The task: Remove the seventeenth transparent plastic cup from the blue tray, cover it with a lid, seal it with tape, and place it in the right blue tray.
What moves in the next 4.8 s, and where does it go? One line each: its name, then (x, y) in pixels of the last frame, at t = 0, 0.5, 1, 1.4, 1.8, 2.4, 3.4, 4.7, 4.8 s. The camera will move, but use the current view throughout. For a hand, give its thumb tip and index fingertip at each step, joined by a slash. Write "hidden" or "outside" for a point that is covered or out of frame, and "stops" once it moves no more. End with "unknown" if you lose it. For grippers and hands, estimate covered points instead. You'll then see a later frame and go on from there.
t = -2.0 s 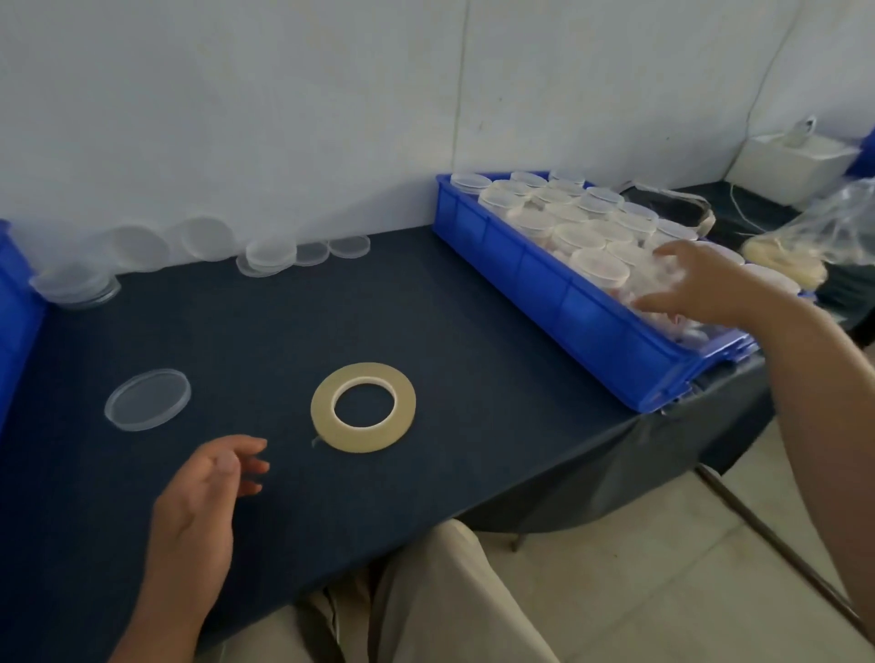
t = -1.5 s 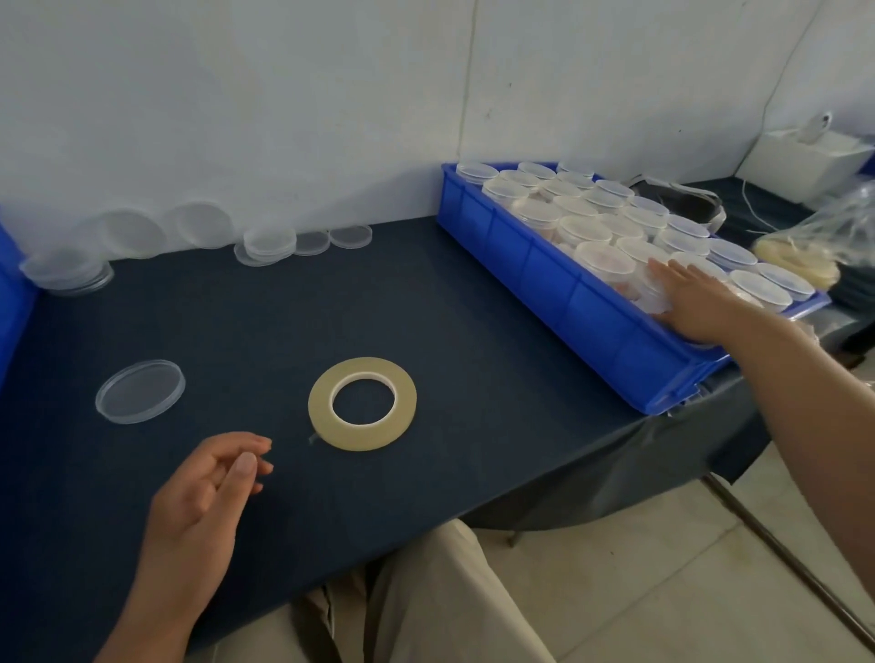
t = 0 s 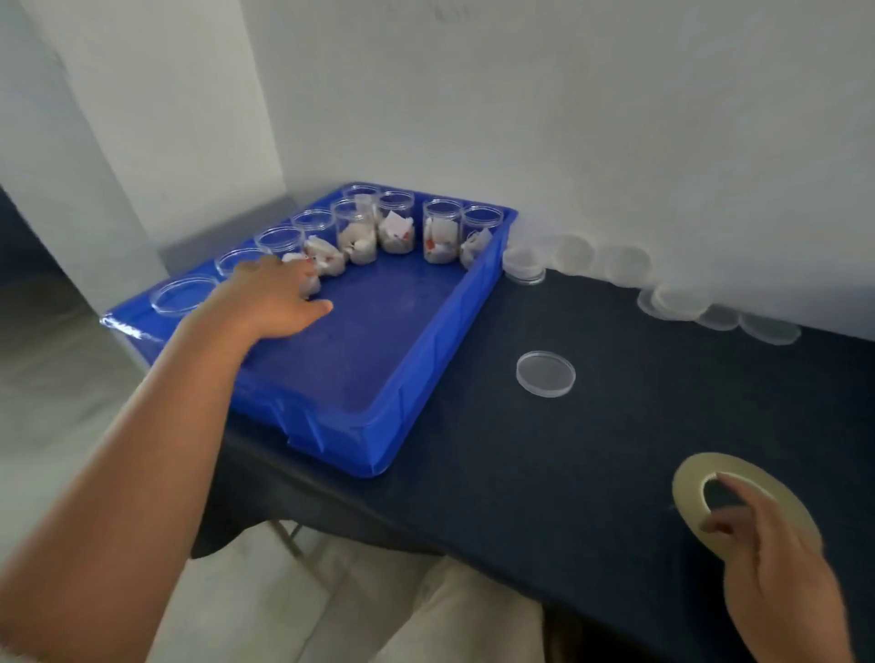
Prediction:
clear plastic cup with sachets: (246, 261) (266, 294) (382, 324) (408, 233) (620, 424) (637, 455) (657, 485) (679, 478) (683, 475)
clear plastic cup with sachets: (187, 301) (190, 305) (313, 358) (320, 346) stops
translucent round lid: (545, 373) (545, 373) (545, 373) (545, 373) (546, 373) (547, 373) (665, 450) stops
left hand: (324, 306)/(312, 286) (262, 283)/(252, 283) (385, 330)/(365, 337) (407, 251)/(387, 249) (616, 443)/(592, 430) (563, 379)/(511, 356) (707, 479)/(676, 404) (750, 500)/(667, 400) (756, 495)/(665, 414)
right hand: (739, 529)/(721, 482) (708, 519)/(698, 496) (717, 531)/(705, 511) (740, 520)/(722, 532) (647, 497)/(699, 430) (589, 491)/(656, 430) (575, 501)/(620, 445) (593, 486)/(642, 444) (602, 494)/(636, 451)

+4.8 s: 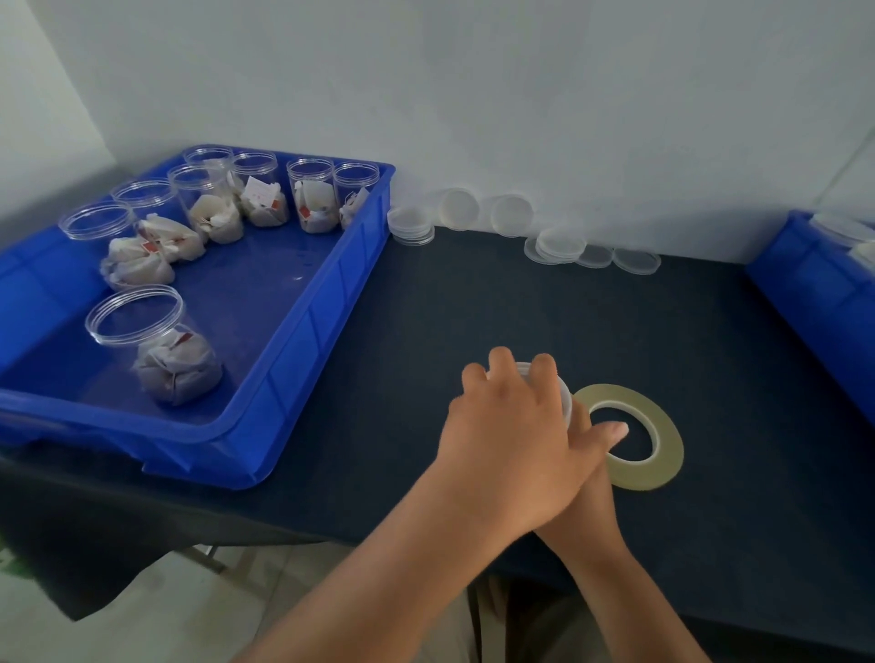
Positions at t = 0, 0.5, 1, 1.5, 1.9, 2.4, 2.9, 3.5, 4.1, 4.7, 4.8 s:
clear plastic cup with sachets: (558, 417) (545, 422) (533, 428) (520, 433) (506, 426) (506, 385) (506, 385) (495, 428) (496, 425) (492, 425) (488, 427)
yellowish tape roll: (623, 435) (623, 435) (623, 435) (623, 435) (625, 447) (610, 447) (583, 432) (563, 443) (565, 437) (573, 436) (573, 434)
translucent round lid: (544, 395) (556, 412) (549, 407) (531, 403) (516, 392) (513, 382) (513, 382) (513, 380) (509, 379) stops
left hand: (619, 422)/(541, 359) (576, 408)/(561, 400) (590, 413)/(555, 366) (570, 426)/(561, 371) (552, 423)/(553, 367) (576, 434)/(574, 426) (559, 449)/(545, 417) (507, 389)/(472, 320) (542, 414)/(482, 338) (526, 398)/(490, 347) (519, 395)/(494, 347)

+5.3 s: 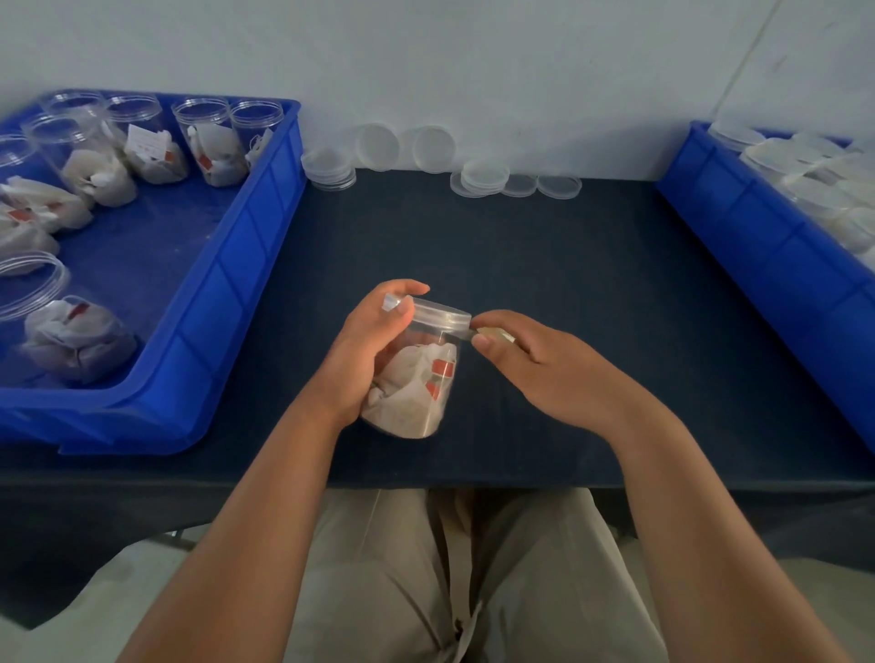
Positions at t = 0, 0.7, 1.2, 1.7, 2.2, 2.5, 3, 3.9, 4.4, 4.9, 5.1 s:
clear plastic cup with sachets: (416, 372) (424, 373) (415, 364) (415, 378) (423, 373) (410, 367) (412, 372) (416, 381) (414, 384) (432, 382) (428, 377)
yellowish tape roll: (496, 336) (503, 342) (498, 354) (495, 335) (502, 341) (493, 350) (495, 346) (493, 360) (493, 348) (520, 335) (511, 337)
translucent round lid: (429, 313) (440, 315) (428, 309) (439, 326) (433, 321) (422, 313) (440, 319) (436, 324) (439, 331) (443, 326) (437, 320)
left hand: (412, 301)/(426, 294) (397, 282)/(419, 280) (435, 296)/(417, 274) (416, 293)/(451, 302) (469, 329)/(417, 292) (431, 301)/(419, 294) (410, 284)/(436, 336) (421, 296)/(436, 303) (420, 300)/(443, 317) (476, 333)/(433, 282) (480, 341)/(429, 281)
right hand: (478, 331)/(466, 320) (459, 330)/(461, 301) (465, 366)/(473, 304) (481, 341)/(470, 289) (468, 345)/(454, 315) (477, 362)/(476, 303) (464, 343)/(456, 298) (475, 368)/(478, 315) (479, 357)/(460, 311) (484, 345)/(462, 313) (465, 354)/(460, 310)

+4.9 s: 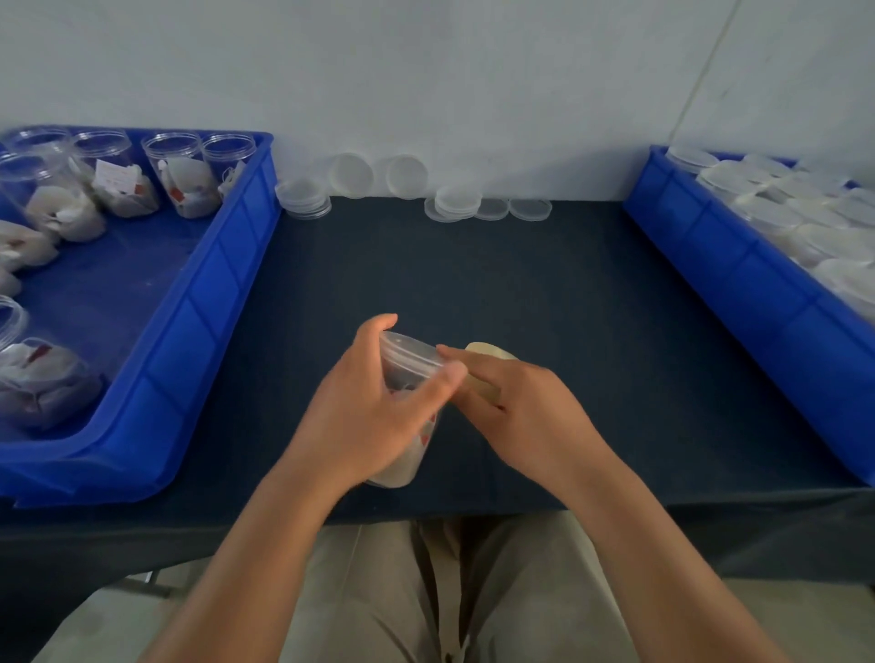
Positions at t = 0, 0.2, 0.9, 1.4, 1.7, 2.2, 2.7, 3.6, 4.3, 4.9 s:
clear plastic cup with sachets: (407, 413) (403, 409) (391, 415) (403, 393) (403, 393) (396, 402) (311, 408) (410, 388) (428, 404) outside
yellowish tape roll: (488, 366) (482, 366) (463, 382) (475, 387) (484, 383) (467, 372) (592, 316) (502, 378) (501, 385) (501, 385)
translucent round lid: (416, 357) (409, 352) (406, 361) (417, 354) (425, 352) (418, 352) (310, 351) (405, 340) (439, 369) outside
left hand: (447, 364)/(406, 311) (452, 372)/(402, 311) (417, 368)/(423, 341) (473, 397)/(415, 316) (474, 404)/(421, 321) (435, 376)/(418, 330) (313, 365)/(319, 335) (417, 353)/(402, 316) (395, 335)/(437, 310) (373, 350)/(404, 344)
right hand: (456, 375)/(436, 341) (439, 384)/(434, 338) (440, 388)/(427, 333) (455, 389)/(443, 338) (458, 394)/(475, 364) (461, 388)/(455, 410) (558, 332)/(567, 355) (457, 370)/(450, 350) (403, 421)/(425, 311) outside

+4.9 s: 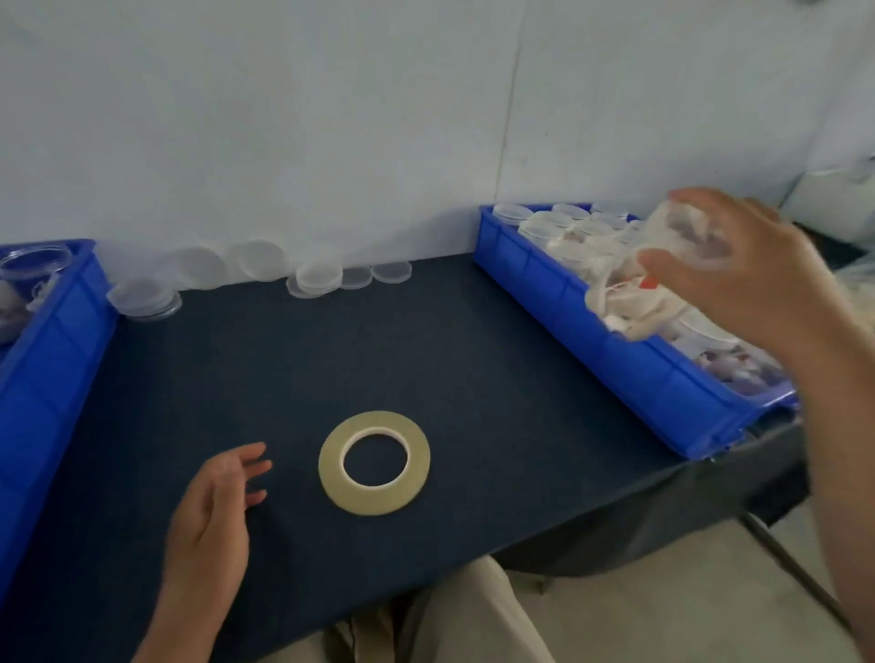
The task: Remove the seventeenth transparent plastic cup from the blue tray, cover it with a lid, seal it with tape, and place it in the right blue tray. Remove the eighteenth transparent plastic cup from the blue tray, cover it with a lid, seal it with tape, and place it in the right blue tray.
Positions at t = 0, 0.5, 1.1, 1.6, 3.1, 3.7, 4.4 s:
clear plastic cup with sachets: (656, 273) (748, 328) (710, 350) (682, 337) hidden hidden hidden
clear plastic cup with sachets: outside outside outside outside outside outside (14, 421)
translucent round lid: (693, 235) (781, 281) (736, 336) hidden hidden hidden hidden
left hand: (221, 463)/(262, 445) (242, 468)/(261, 455) (243, 472)/(252, 457) (251, 473)/(261, 456) (242, 487)/(264, 496) outside (19, 436)/outside
right hand: (643, 254)/(670, 194) (746, 274)/(743, 257) (698, 346)/(695, 325) (678, 324)/(672, 309) (328, 518)/(349, 477) (349, 511)/(352, 473) (369, 493)/(377, 468)

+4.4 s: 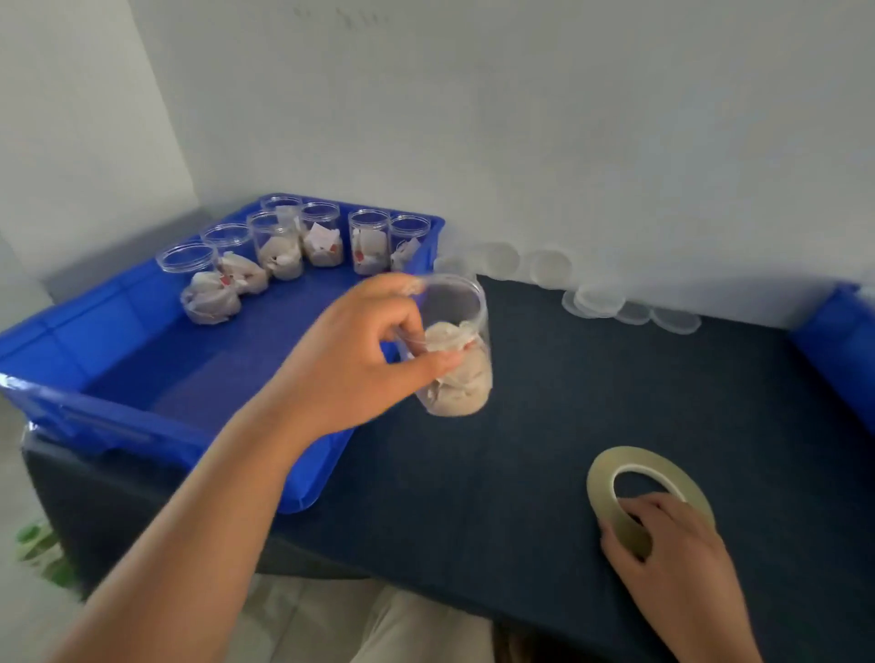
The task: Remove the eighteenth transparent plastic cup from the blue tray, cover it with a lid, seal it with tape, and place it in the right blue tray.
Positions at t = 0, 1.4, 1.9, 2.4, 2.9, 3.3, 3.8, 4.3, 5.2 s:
clear plastic cup with sachets: (450, 346) (531, 433) (531, 433) (531, 433) (531, 433) (537, 440) (545, 457) (538, 458) (567, 452)
translucent round lid: (599, 299) (580, 305) (482, 355) (450, 368) (462, 362) (543, 384) (555, 410) (557, 418) (570, 433)
translucent round lid: hidden (590, 305) (501, 356) (490, 373) stops
translucent round lid: (576, 306) (577, 316) (482, 368) (462, 385) (484, 394) stops
translucent round lid: (548, 268) (551, 286) (532, 301) stops
left hand: (456, 359)/(418, 358) (578, 322)/(580, 301) (500, 374)/(485, 356) (453, 355)/(450, 373) (445, 317)/(459, 314) (587, 397)/(551, 333) (606, 450)/(586, 364) (590, 474)/(581, 399) (630, 453)/(575, 402)
right hand: (605, 536)/(621, 517) (584, 515)/(607, 519) (593, 519)/(613, 513) (594, 517)/(616, 512) (597, 499)/(634, 468) (509, 456)/(569, 407) (512, 466)/(562, 418) (514, 471)/(562, 423) (508, 475)/(546, 434)

